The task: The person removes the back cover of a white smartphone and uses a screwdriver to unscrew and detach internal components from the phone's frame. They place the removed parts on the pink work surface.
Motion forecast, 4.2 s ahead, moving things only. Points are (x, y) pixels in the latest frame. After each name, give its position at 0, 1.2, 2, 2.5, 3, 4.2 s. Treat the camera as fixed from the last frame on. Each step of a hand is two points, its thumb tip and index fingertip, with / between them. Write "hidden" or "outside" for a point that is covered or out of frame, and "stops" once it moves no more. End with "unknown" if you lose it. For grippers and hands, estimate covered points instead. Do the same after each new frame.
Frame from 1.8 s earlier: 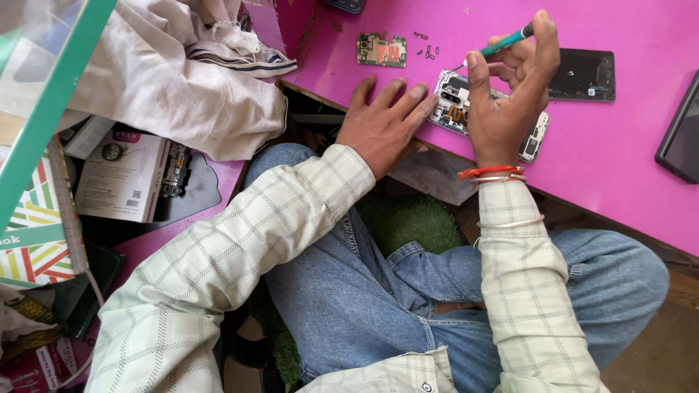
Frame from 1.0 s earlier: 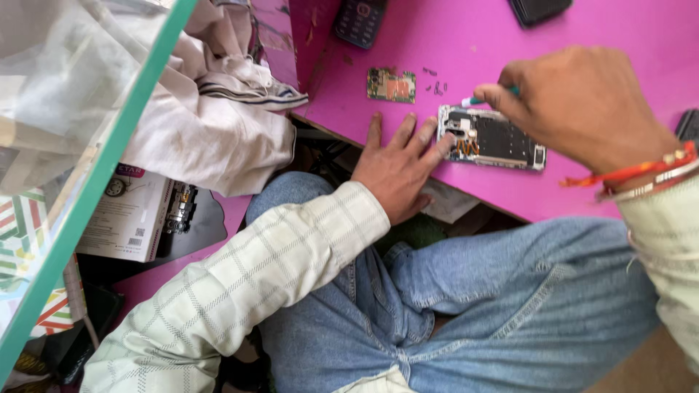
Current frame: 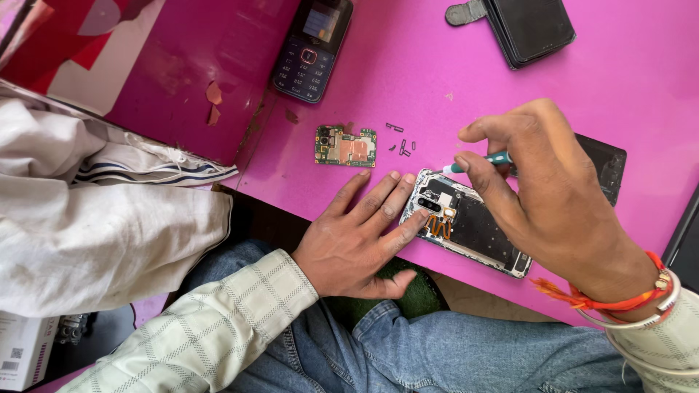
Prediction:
teal and white precision screwdriver: (483, 162) (475, 169) (458, 170) (470, 175) (459, 174) (497, 167)
right hand: (466, 164)/(473, 129) (477, 164)/(525, 175) (467, 169)/(457, 125) (464, 195)/(457, 164) (461, 185)/(452, 145) (474, 171)/(509, 130)

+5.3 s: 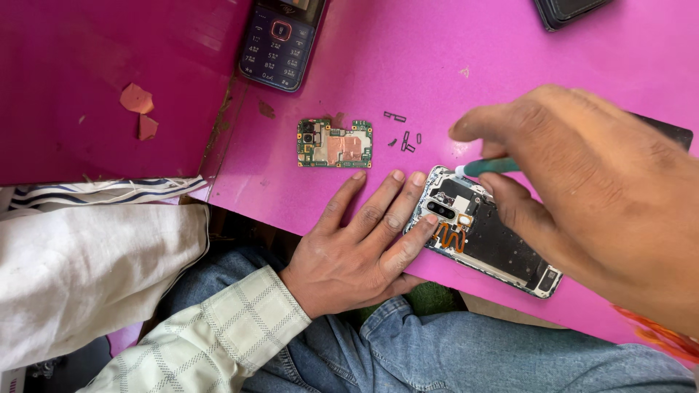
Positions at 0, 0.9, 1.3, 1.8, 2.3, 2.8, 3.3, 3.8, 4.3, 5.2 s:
teal and white precision screwdriver: (489, 166) (495, 156) (483, 177) (495, 161) (491, 157) (492, 163) (514, 156) (497, 159) (501, 187) (481, 175)
right hand: (483, 184)/(464, 123) (466, 174)/(476, 97) (495, 192)/(451, 158) (465, 171)/(469, 127) (466, 174)/(476, 106) (473, 193)/(478, 121) (481, 166)/(488, 107) (485, 175)/(486, 124) (488, 196)/(469, 170) (475, 189)/(466, 131)

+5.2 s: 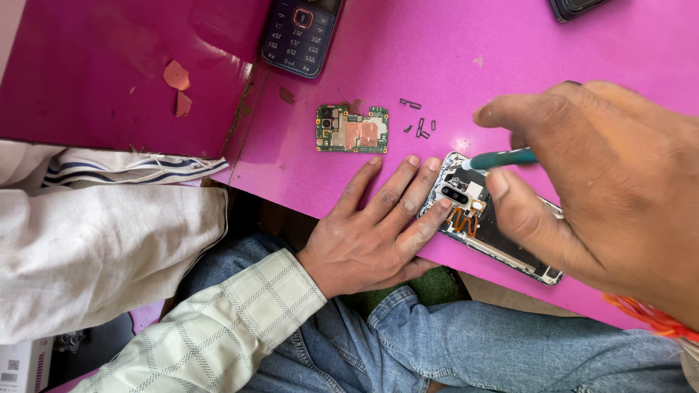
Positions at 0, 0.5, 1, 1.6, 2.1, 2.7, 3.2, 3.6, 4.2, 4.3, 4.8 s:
teal and white precision screwdriver: (502, 159) (504, 164) (504, 163) (502, 165) (530, 186) (498, 202) (474, 213) (480, 200) (472, 201) (479, 196) (473, 199)
left hand: (438, 269)/(448, 196) (437, 268)/(446, 198) (442, 263)/(462, 212) (439, 264)/(417, 219) (438, 265)/(414, 221) (438, 264)/(413, 227) (425, 242)/(424, 225) (426, 242)/(425, 228) (425, 236)/(408, 234) (424, 236)/(409, 233) (422, 237)/(418, 226)
right hand: (495, 173)/(489, 115) (516, 163)/(499, 116) (500, 175)/(502, 119) (497, 182)/(497, 122) (512, 200)/(503, 167) (483, 222)/(473, 188) (487, 226)/(469, 184) (483, 218)/(479, 162) (479, 218)/(473, 165) (465, 214)/(475, 162) (481, 208)/(473, 161)

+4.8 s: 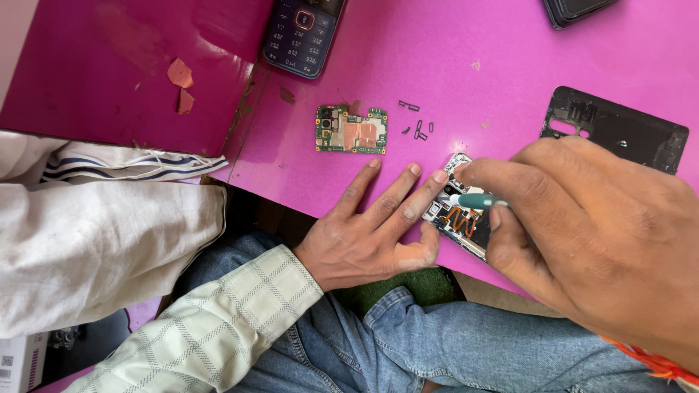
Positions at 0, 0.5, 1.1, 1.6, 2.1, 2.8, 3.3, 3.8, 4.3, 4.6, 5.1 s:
teal and white precision screwdriver: (478, 201) (488, 198) (499, 185) (525, 201) (500, 215) (492, 203) (476, 202) (488, 198) (497, 200) (478, 210) (488, 208)
opened white smartphone: (501, 223) (502, 219) (511, 183) stops
left hand: (423, 236)/(420, 225) (425, 240)/(429, 224) (434, 257)/(440, 214) (436, 260)/(438, 213) (437, 265)/(437, 216) (436, 263)/(438, 213) (438, 264)/(436, 212) (441, 266)/(438, 216) (441, 265)/(442, 214) (430, 263)/(431, 214) (429, 263)/(432, 212)
right hand: (486, 210)/(480, 162) (487, 215)/(486, 163) (498, 197)/(504, 147) (498, 215)/(517, 161) (485, 232)/(477, 195) (471, 219)/(481, 169) (459, 231)/(478, 165) (497, 200)/(476, 162) (490, 217)/(486, 163) (481, 225)/(476, 178) (482, 221)/(480, 178)

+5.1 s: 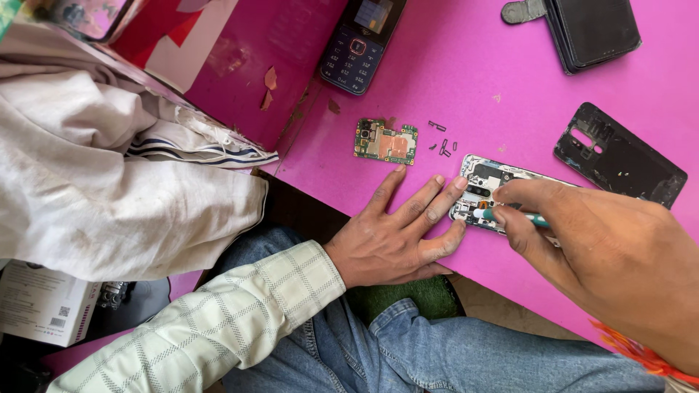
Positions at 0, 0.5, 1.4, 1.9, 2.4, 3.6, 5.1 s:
right hand: (504, 228)/(504, 191) (512, 239)/(503, 209) (504, 240)/(487, 208) (497, 235)/(492, 204) (501, 220)/(511, 187) (529, 249)/(520, 210) (532, 239)/(529, 200)

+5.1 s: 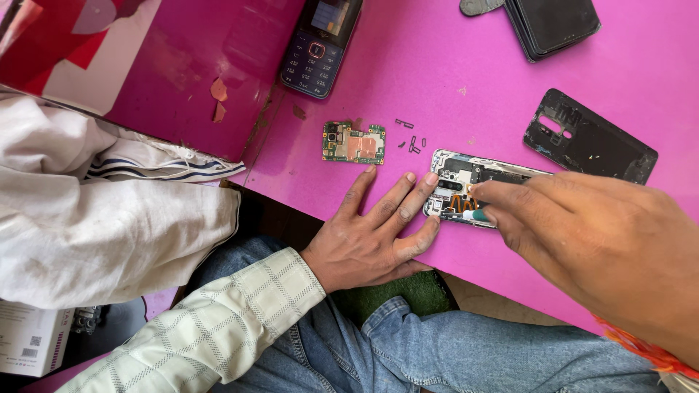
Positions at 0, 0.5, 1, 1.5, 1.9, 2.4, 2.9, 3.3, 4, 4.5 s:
opened white smartphone: (496, 194) (496, 194) (496, 194) (496, 194) (496, 192) (499, 193) (513, 184) (696, 102) (642, 127) (650, 107)
right hand: (492, 229)/(484, 191) (507, 248)/(481, 221) outside (582, 224)/(601, 167) (520, 246)/(533, 166) (503, 253)/(524, 170) (546, 192)/(527, 165) outside (656, 147)/(682, 136) (677, 132)/(695, 129)

